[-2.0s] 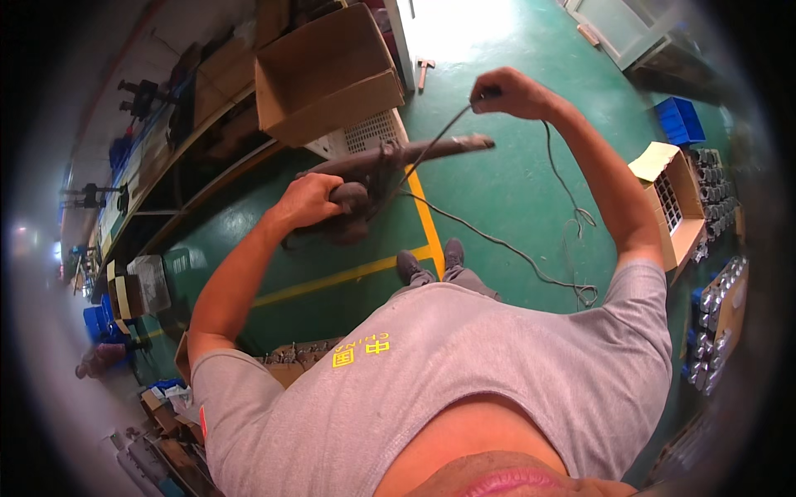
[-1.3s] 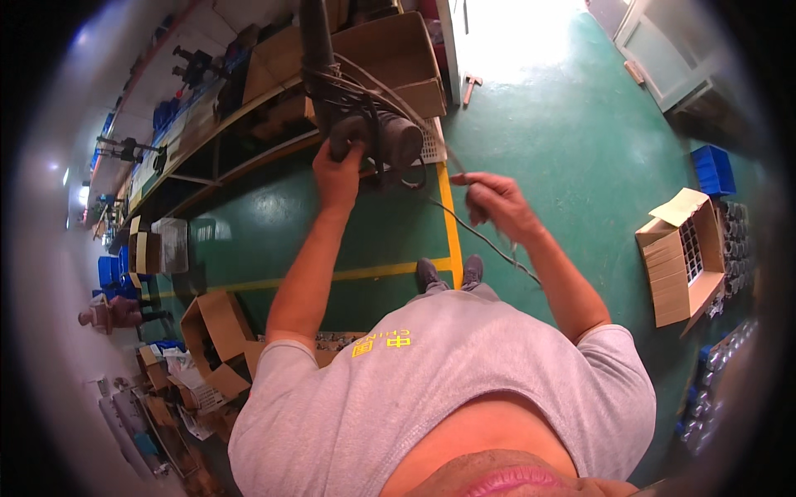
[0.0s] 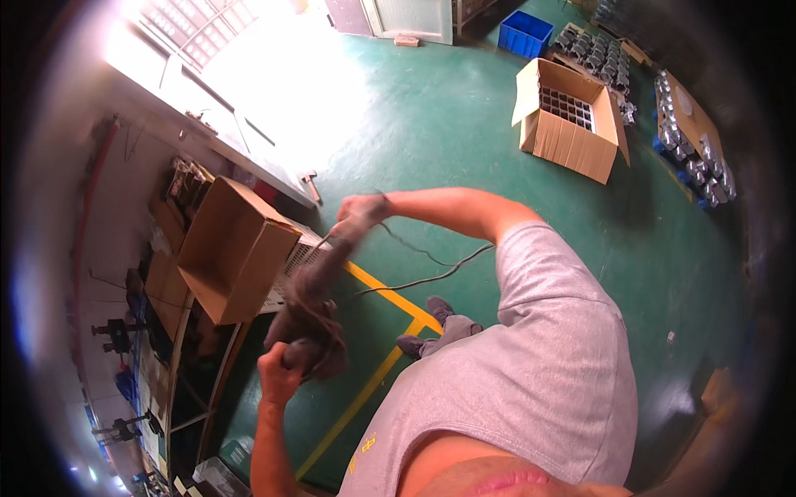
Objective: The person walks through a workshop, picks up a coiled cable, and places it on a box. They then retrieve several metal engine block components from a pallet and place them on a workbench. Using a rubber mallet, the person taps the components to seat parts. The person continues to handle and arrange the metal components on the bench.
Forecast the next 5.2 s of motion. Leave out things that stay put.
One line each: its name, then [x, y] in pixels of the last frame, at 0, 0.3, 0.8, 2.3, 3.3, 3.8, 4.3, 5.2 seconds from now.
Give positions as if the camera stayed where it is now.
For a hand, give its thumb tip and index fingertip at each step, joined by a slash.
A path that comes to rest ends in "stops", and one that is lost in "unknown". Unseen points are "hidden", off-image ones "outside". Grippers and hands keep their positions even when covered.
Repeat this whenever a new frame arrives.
dark electric blower with long coiled cable: [311, 326] [255, 307] [300, 296] [298, 321] [216, 384] [245, 440] [218, 431] [202, 438]
left hand: [299, 359]/[291, 357] [254, 325]/[249, 322] [278, 309]/[282, 306] [287, 337]/[287, 337] [223, 404]/[221, 399] [244, 454]/[244, 449] [227, 451]/[223, 449] [208, 441]/[208, 444]
right hand: [334, 236]/[347, 235] [350, 289]/[341, 294] [406, 264]/[409, 259] [406, 225]/[405, 221] [302, 397]/[300, 399] [237, 366]/[236, 362] [185, 383]/[187, 375] [159, 338]/[160, 334]

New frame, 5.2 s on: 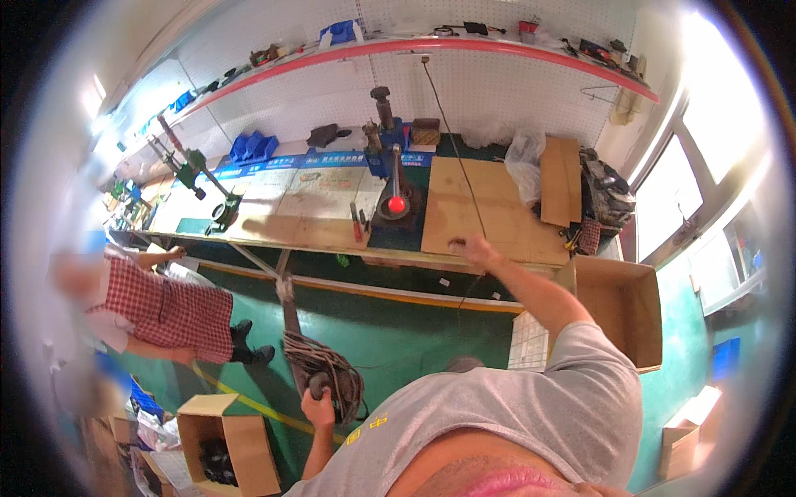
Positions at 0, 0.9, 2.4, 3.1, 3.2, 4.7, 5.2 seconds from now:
dark electric blower with long coiled cable: [321, 373] [336, 329] [473, 380] [539, 373] [537, 371] [491, 449] [541, 446]
left hand: [327, 388]/[320, 388] [339, 345]/[334, 342] [445, 384]/[447, 376] [519, 407]/[521, 396] [516, 405]/[518, 395] [486, 427]/[499, 420] [523, 435]/[533, 429]
right hand: [451, 249]/[450, 245] [435, 111]/[434, 117] [499, 398]/[515, 381] [519, 388]/[529, 380] [514, 388]/[521, 381] outside outside

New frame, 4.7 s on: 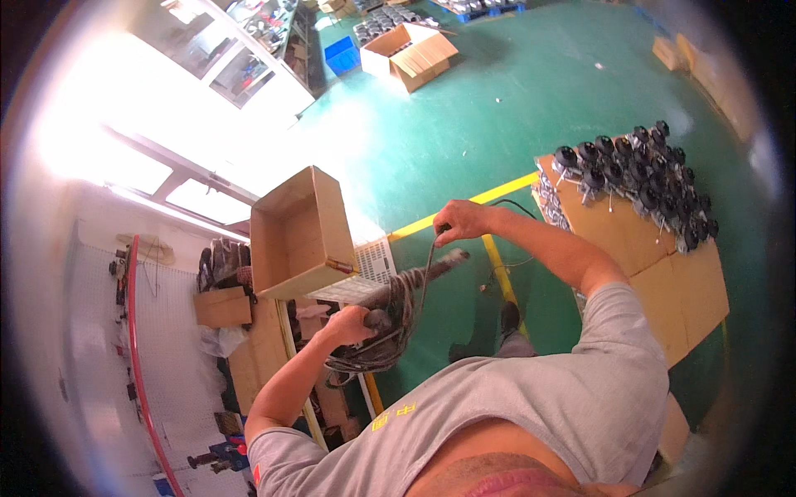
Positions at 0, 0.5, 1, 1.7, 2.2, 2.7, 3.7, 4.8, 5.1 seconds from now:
dark electric blower with long coiled cable: [388, 321] [362, 277] [381, 255] [394, 333] [375, 269] [426, 236] [498, 209] [546, 164] [531, 144]
left hand: [374, 333]/[368, 322] [354, 304]/[347, 298] [360, 267]/[367, 265] [380, 347]/[374, 333] [367, 293]/[360, 290] [423, 241]/[424, 240] [495, 229]/[492, 220] [529, 168]/[528, 165] [451, 161]/[451, 162]
right hand: [440, 247]/[444, 236] [455, 261]/[457, 268] [438, 286]/[433, 286] [451, 229]/[454, 223] [470, 258]/[475, 263] [452, 301]/[453, 304] [502, 211]/[500, 223] [548, 171]/[550, 177] [531, 138]/[534, 142]

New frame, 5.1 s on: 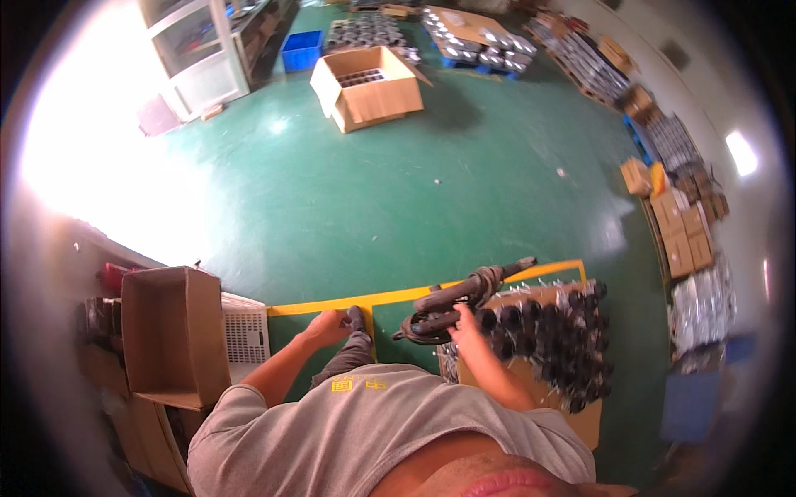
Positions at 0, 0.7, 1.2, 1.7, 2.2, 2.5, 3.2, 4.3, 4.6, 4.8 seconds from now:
dark electric blower with long coiled cable: [450, 308] [469, 234] [463, 204] [491, 184] [518, 167] [541, 162] [566, 131] [605, 137] [616, 155] [626, 165]
left hand: [350, 330]/[349, 323] [300, 233]/[299, 233] [311, 181]/[310, 185] [411, 82]/[409, 84] [458, 84]/[457, 84] [474, 88]/[472, 87] [557, 80]/[556, 82] [597, 103]/[597, 103] [610, 119]/[609, 120] [620, 128]/[620, 129]
right hand: [454, 304]/[454, 304] [456, 261]/[465, 255] [459, 213]/[468, 222] [480, 183]/[483, 194] [511, 160]/[511, 170] [535, 155]/[537, 163] [562, 122]/[562, 128] [604, 130]/[604, 132] [614, 146]/[613, 149] [626, 158]/[624, 161]

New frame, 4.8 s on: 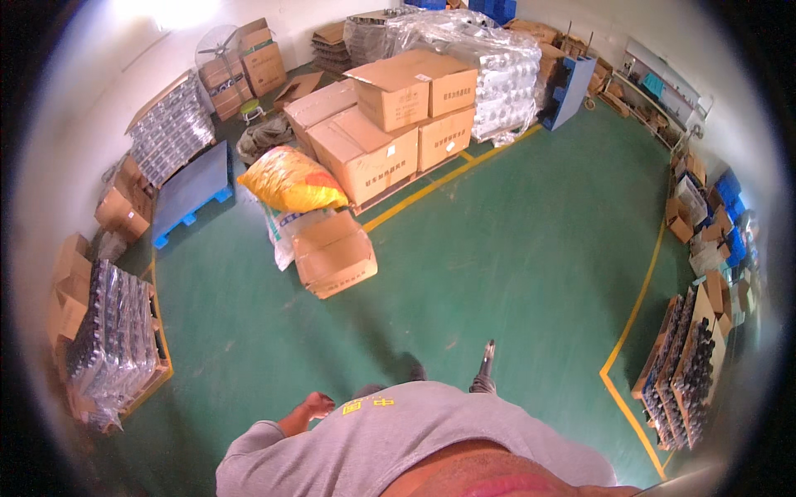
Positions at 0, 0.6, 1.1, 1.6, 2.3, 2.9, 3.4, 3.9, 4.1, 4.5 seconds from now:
dark electric blower with long coiled cable: [483, 383] [489, 257] [486, 201] [469, 93] [400, 63] [402, 58] [408, 55] hidden hidden hidden
left hand: [329, 399]/[330, 400] [349, 269]/[348, 273] [368, 204]/[367, 208] [373, 190]/[371, 195] [368, 189]/[370, 190] [419, 177]/[419, 182] [444, 187]/[443, 194] [504, 245]/[507, 244] [502, 252]/[502, 254] [498, 265]/[497, 269]
right hand: [478, 395]/[487, 396] [494, 275]/[503, 276] [491, 216]/[498, 220] [477, 91]/[481, 90] [399, 64]/[402, 60] [402, 47]/[402, 48] [395, 86]/[397, 88] [407, 163]/[407, 162] [391, 186]/[391, 185] [359, 245]/[358, 243]

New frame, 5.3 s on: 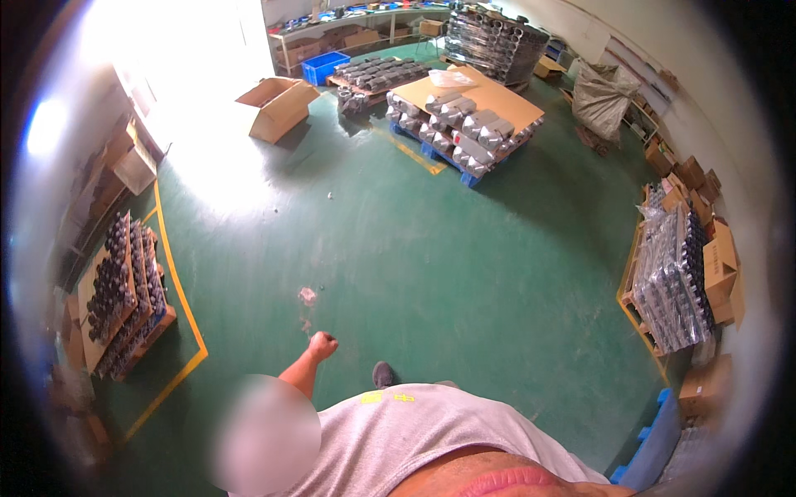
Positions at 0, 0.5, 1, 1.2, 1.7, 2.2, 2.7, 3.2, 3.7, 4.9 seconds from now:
left hand: [335, 344]/[334, 343] [384, 288]/[382, 290] [415, 262]/[410, 265] [433, 224]/[430, 227] [536, 144]/[534, 146] [519, 153]/[517, 155] [566, 104]/[565, 105] [551, 117]/[548, 119] [543, 105]/[540, 107] [477, 65]/[477, 68]
right hand: [483, 413]/[485, 415] [503, 346]/[504, 348] [538, 232]/[537, 233] [550, 236]/[549, 236] [572, 241]/[571, 245] [608, 182]/[607, 183] [608, 159]/[608, 160] [605, 130]/[604, 131] [584, 102]/[584, 103] [487, 46]/[487, 47]

